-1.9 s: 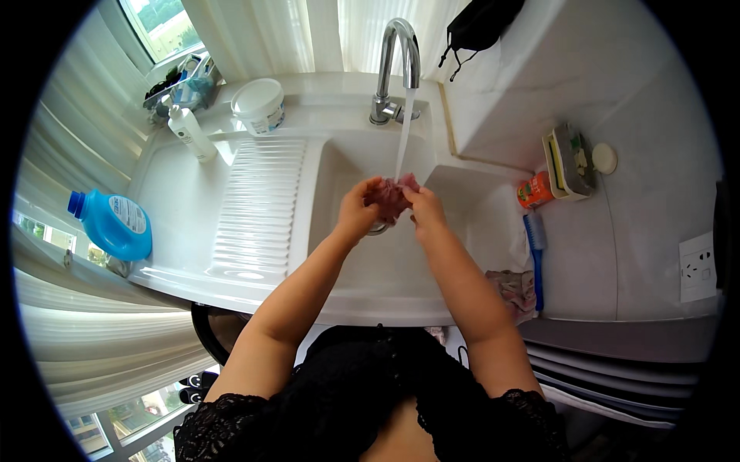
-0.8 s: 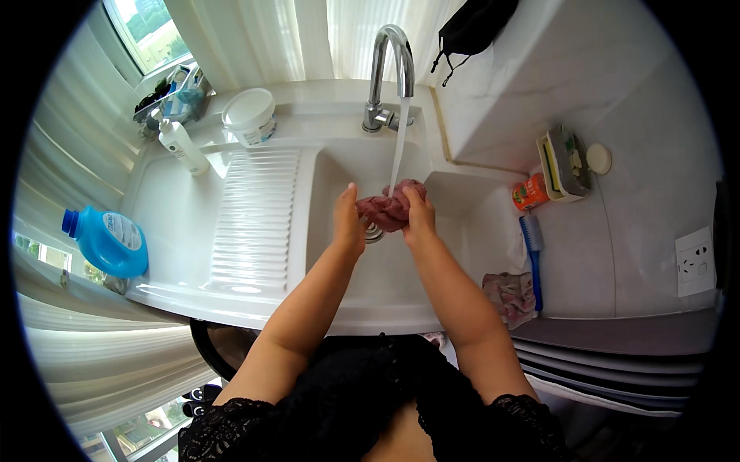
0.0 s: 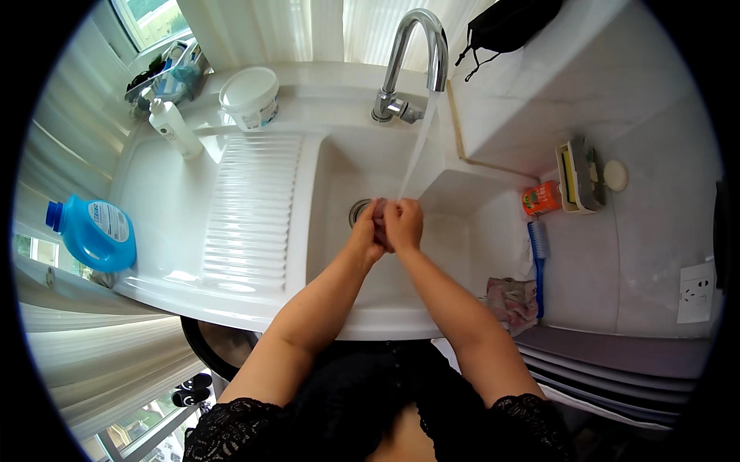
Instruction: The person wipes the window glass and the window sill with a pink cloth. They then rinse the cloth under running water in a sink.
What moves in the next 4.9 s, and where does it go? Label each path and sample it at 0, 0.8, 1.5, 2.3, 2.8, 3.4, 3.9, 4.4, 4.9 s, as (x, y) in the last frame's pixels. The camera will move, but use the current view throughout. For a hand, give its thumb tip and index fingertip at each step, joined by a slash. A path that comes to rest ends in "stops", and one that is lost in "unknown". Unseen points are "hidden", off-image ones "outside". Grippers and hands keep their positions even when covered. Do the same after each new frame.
pink cloth: (380, 223) (379, 226) (381, 213) (389, 191) (384, 198) (367, 208) (380, 199) (386, 209) (383, 214)
left hand: (370, 196)/(383, 204) (369, 199)/(386, 207) (360, 190)/(373, 190) (355, 165)/(394, 173) (383, 186)/(390, 163) (350, 205)/(349, 188) (357, 180)/(381, 181) (371, 176)/(387, 185) (376, 183)/(377, 187)
right hand: (384, 204)/(389, 214) (378, 200)/(383, 210) (396, 189)/(391, 198) (386, 228)/(360, 202) (399, 197)/(408, 180) (394, 178)/(401, 170) (389, 173)/(390, 168) (384, 183)/(391, 195) (383, 186)/(378, 193)

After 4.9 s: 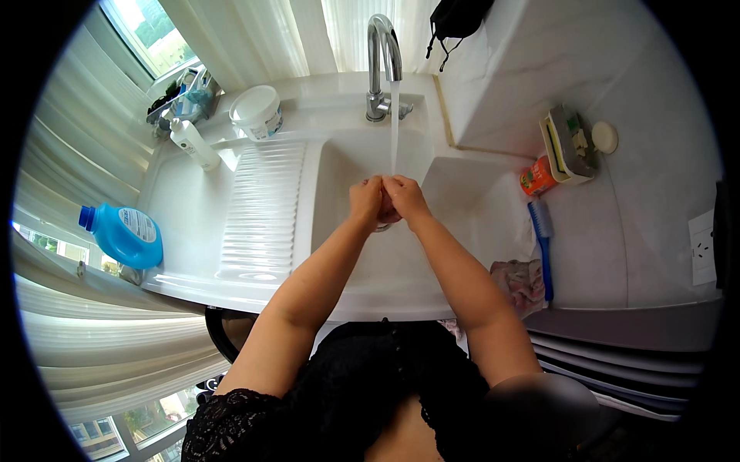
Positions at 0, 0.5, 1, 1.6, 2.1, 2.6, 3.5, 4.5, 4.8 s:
pink cloth: (386, 206) (384, 193) (387, 185) (401, 179) (375, 179) (385, 179) (378, 192) (385, 199) (388, 193)
left hand: (378, 178)/(380, 182) (374, 190)/(379, 163) (355, 180)/(360, 170) (384, 164)/(388, 160) (365, 149)/(366, 149) (383, 198)/(386, 192) (366, 179)/(383, 177) (405, 217)/(396, 205) (403, 216)/(397, 207)
right hand: (382, 179)/(381, 187) (399, 170)/(392, 174) (419, 154)/(415, 148) (411, 147)/(406, 142) (395, 159)/(396, 159) (397, 143)/(396, 143) (390, 187)/(381, 176) (373, 181)/(379, 186) (381, 178)/(388, 184)

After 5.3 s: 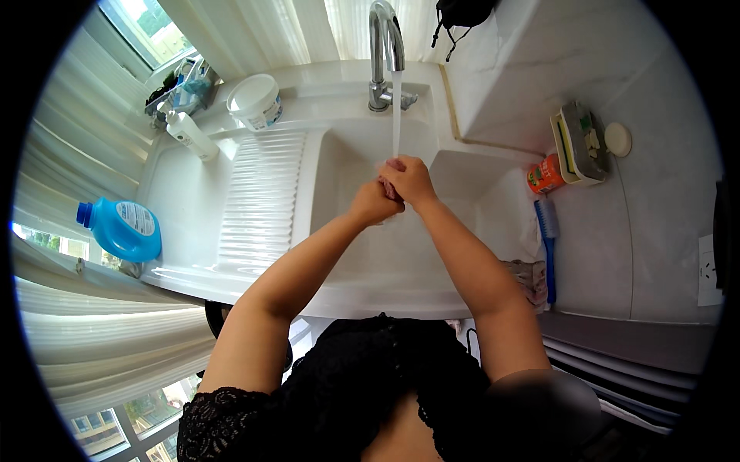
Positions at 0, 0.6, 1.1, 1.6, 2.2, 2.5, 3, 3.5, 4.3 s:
pink cloth: (391, 187) (388, 179) (377, 166) (378, 162) (372, 170) (381, 172) (391, 163) (390, 184) (392, 186)
left hand: (403, 202)/(396, 197) (371, 164)/(388, 177) (353, 126)/(362, 128) (345, 125)/(345, 128) (326, 120)/(333, 124) (357, 124)/(380, 129) (371, 163)/(390, 172) (373, 166)/(392, 161) (378, 148)/(393, 161)
right hand: (383, 167)/(387, 170) (395, 167)/(391, 149) (400, 163)/(404, 151) (403, 141)/(406, 139) (410, 130)/(404, 140) (390, 129)/(383, 133) (399, 145)/(391, 135) (405, 160)/(388, 170) (396, 156)/(390, 166)

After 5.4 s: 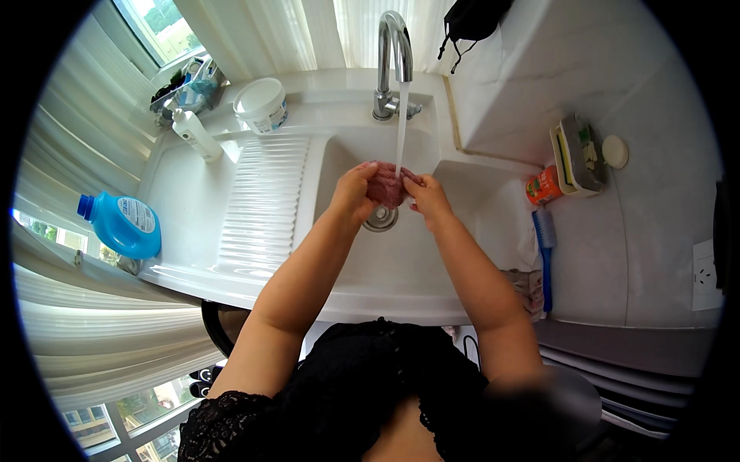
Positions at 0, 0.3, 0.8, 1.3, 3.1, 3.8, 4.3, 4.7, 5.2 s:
pink cloth: (386, 186) (388, 193) (386, 192) (393, 181) (387, 189) (388, 192) (393, 201) (384, 193) (381, 195)
left hand: (368, 163)/(382, 165) (367, 172)/(386, 177) (385, 185)/(394, 164) (391, 199)/(403, 183) (371, 182)/(382, 184) (382, 163)/(394, 167) (389, 172)/(393, 177) (364, 166)/(377, 173) (371, 172)/(388, 178)
right hand: (405, 177)/(407, 177) (390, 177)/(398, 174) (402, 181)/(405, 180) (388, 195)/(392, 185) (403, 191)/(399, 175) (390, 166)/(393, 176) (395, 170)/(391, 181) (400, 181)/(397, 184) (393, 201)/(385, 182)

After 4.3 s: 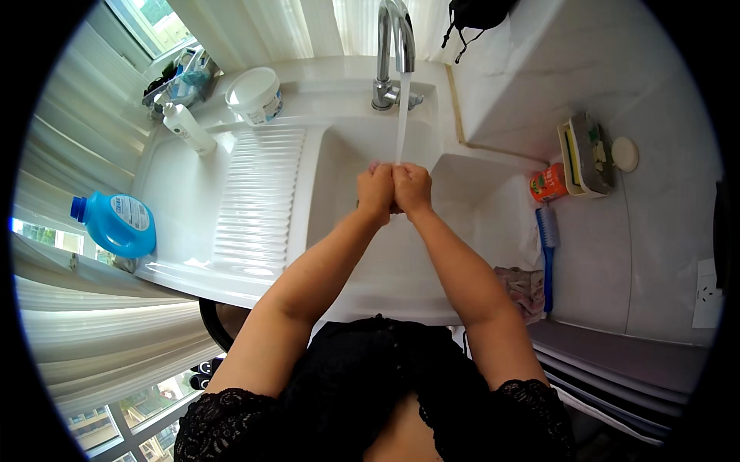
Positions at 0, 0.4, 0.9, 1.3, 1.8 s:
pink cloth: (392, 195) (383, 187) (380, 190) (390, 180) (393, 178)
left hand: (388, 166)/(393, 171) (362, 160)/(375, 167) (370, 166)/(388, 172) (367, 160)/(376, 154) (369, 156)/(398, 163)
right hand: (394, 164)/(390, 174) (400, 176)/(397, 178) (392, 196)/(384, 177) (397, 179)/(407, 164) (377, 177)/(386, 162)

